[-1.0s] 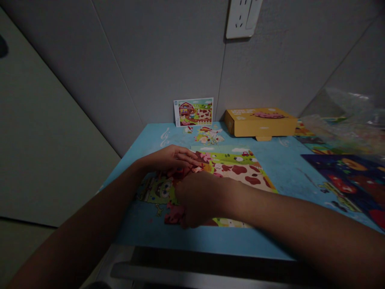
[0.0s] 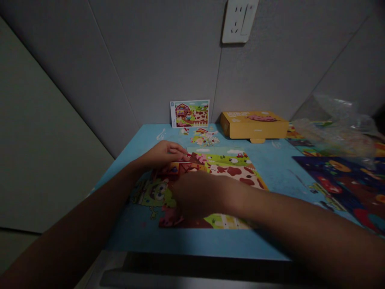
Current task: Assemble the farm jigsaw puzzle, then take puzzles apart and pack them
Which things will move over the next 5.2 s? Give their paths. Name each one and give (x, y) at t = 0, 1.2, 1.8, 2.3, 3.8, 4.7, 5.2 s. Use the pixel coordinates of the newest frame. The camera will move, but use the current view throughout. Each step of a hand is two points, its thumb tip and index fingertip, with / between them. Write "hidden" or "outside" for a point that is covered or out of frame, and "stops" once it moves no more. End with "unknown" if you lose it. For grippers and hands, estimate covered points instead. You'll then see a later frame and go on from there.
brown and pink corner puzzle piece: (180, 162) (180, 154) (148, 206) (142, 213) (144, 217) stops
left hand: (185, 158)/(187, 155) (182, 149)/(180, 151) (186, 152)/(183, 161) (185, 152)/(182, 162) (187, 153)/(185, 160) (172, 147)/(171, 150) (175, 146)/(176, 137)
right hand: (183, 201)/(183, 191) (179, 157)/(186, 158) (155, 200)/(144, 191) (153, 205)/(137, 201) (162, 214)/(142, 210) (199, 142)/(198, 136) (195, 140)/(198, 143)

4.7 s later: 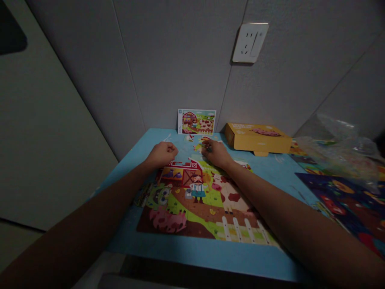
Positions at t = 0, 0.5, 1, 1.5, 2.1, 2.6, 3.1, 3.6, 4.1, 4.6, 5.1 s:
green puzzle piece with white hen: (200, 147) (198, 146) (190, 155) (181, 158) (161, 190) (178, 155) (182, 152) (182, 152) (166, 181) (159, 190) (158, 194)
left hand: (177, 152)/(176, 155) (181, 151)/(181, 143) (188, 158)/(192, 148) (183, 155)/(184, 147) (163, 192)/(157, 182) (180, 156)/(175, 153) (185, 153)/(174, 153) (182, 153)/(174, 154) (171, 179)/(177, 173) (164, 190)/(164, 185) (165, 192)/(166, 189)
right hand: (203, 150)/(202, 143) (201, 147)/(203, 150) (194, 155)/(200, 161) (186, 156)/(192, 165) (188, 152)/(189, 163) (187, 158)/(191, 168) (186, 156)/(196, 165) (188, 154)/(193, 162) (187, 154)/(192, 165) stops

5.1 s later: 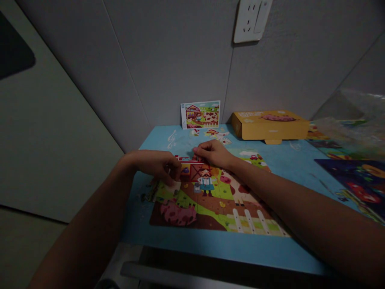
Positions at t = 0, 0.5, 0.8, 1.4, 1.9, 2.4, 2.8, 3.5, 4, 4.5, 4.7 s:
pale puzzle piece with red roof edge: (196, 132) (196, 132) (196, 132) (196, 132) (196, 132) (196, 132) (194, 131) (191, 131) (190, 131) (178, 137) (187, 145)
left hand: (174, 187)/(175, 185) (170, 189)/(170, 183) (171, 190)/(163, 182) (172, 189)/(164, 178) (181, 155)/(175, 154) (190, 143)/(189, 133) (198, 135)/(190, 133) (192, 135)/(186, 132) (191, 136)/(185, 132) (176, 137)/(173, 135) (185, 144)/(185, 141)
right hand: (193, 149)/(198, 160) (193, 150)/(197, 160) (192, 150)/(197, 161) (191, 151)/(198, 161) (193, 156)/(194, 159) (210, 143)/(212, 138) (211, 142)/(212, 138) (213, 142)/(212, 137) (207, 132)/(215, 132) (210, 132)/(213, 131) (208, 135)/(214, 129)

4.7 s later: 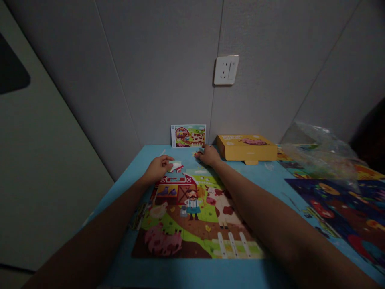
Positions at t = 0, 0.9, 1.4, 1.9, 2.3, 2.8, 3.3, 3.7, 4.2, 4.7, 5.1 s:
pale puzzle piece with red roof edge: (175, 167) (164, 160) (161, 159) (166, 173) (164, 173) (164, 174) (163, 175) (160, 176) hidden hidden hidden
barn window puzzle piece: (198, 154) (177, 172) (178, 175) (179, 178) stops
left hand: (174, 165)/(174, 161) (162, 158)/(164, 154) (159, 157)/(162, 154) (171, 166)/(170, 168) (167, 165)/(168, 168) (167, 166)/(165, 169) (170, 172)/(168, 167) (168, 169)/(168, 165) (181, 177)/(181, 165) (202, 183)/(197, 167) (178, 165)/(176, 168)
right hand: (196, 155)/(202, 150) (176, 173)/(172, 168) (176, 176)/(175, 156) (175, 170)/(175, 167) (173, 172)/(172, 168) (174, 172)/(172, 167) (181, 166)/(174, 166) (181, 173)/(169, 171) (191, 182)/(186, 171) (209, 181)/(209, 167) (222, 168)/(223, 167)

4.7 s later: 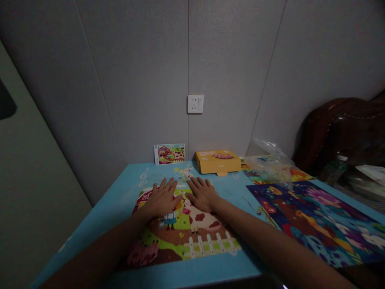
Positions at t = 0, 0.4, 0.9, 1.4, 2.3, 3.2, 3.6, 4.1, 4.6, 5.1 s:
yellow cardboard puzzle box: (218, 162) (218, 162) (218, 162) (218, 162) (218, 162) (218, 162) (218, 160) (203, 171) (190, 179) (190, 173)
farm jigsaw puzzle: (179, 220) (178, 223) (178, 223) (178, 223) (178, 214) (188, 220) stops
left hand: (181, 197)/(177, 183) (160, 182)/(158, 184) (159, 182)/(157, 186) (159, 183)/(157, 187) (154, 173)/(152, 179) (168, 188)/(167, 184) (167, 186)/(168, 184) (167, 180)/(168, 174) (164, 175)/(164, 162) (160, 184)/(162, 183)
right hand: (186, 194)/(187, 181) (197, 182)/(199, 180) (197, 181)/(200, 181) (198, 181)/(199, 180) (166, 269)/(152, 243) (230, 163)/(232, 161) (211, 163)/(216, 158) (203, 181)/(193, 162) (191, 196)/(182, 192) (185, 184)/(188, 183)

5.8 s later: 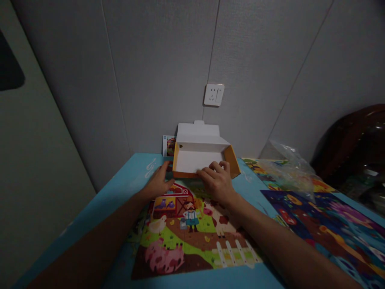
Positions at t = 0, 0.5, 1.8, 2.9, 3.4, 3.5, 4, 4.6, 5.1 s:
pale puzzle piece with red roof edge: hidden hidden (169, 185) (170, 178) (178, 178) (176, 178) (176, 178) (176, 177) (181, 182)
pale blue puzzle piece with red corner: hidden hidden hidden (186, 176) (186, 178) (187, 178) (190, 178) (191, 178) (194, 177)
left hand: (173, 179)/(174, 164) (175, 180)/(178, 161) (174, 184)/(164, 180) (170, 180)/(171, 178) (178, 174)/(177, 181) (180, 178)/(179, 180) (181, 179)/(178, 180) (180, 172)/(178, 173) (185, 181)/(184, 181)
right hand: (202, 175)/(197, 174) (203, 170)/(201, 169) (202, 190)/(205, 183) (185, 189)/(182, 179) (185, 189)/(182, 177) (185, 189)/(182, 176) (192, 184)/(193, 182) (192, 178)/(194, 180) (193, 178)/(196, 181)

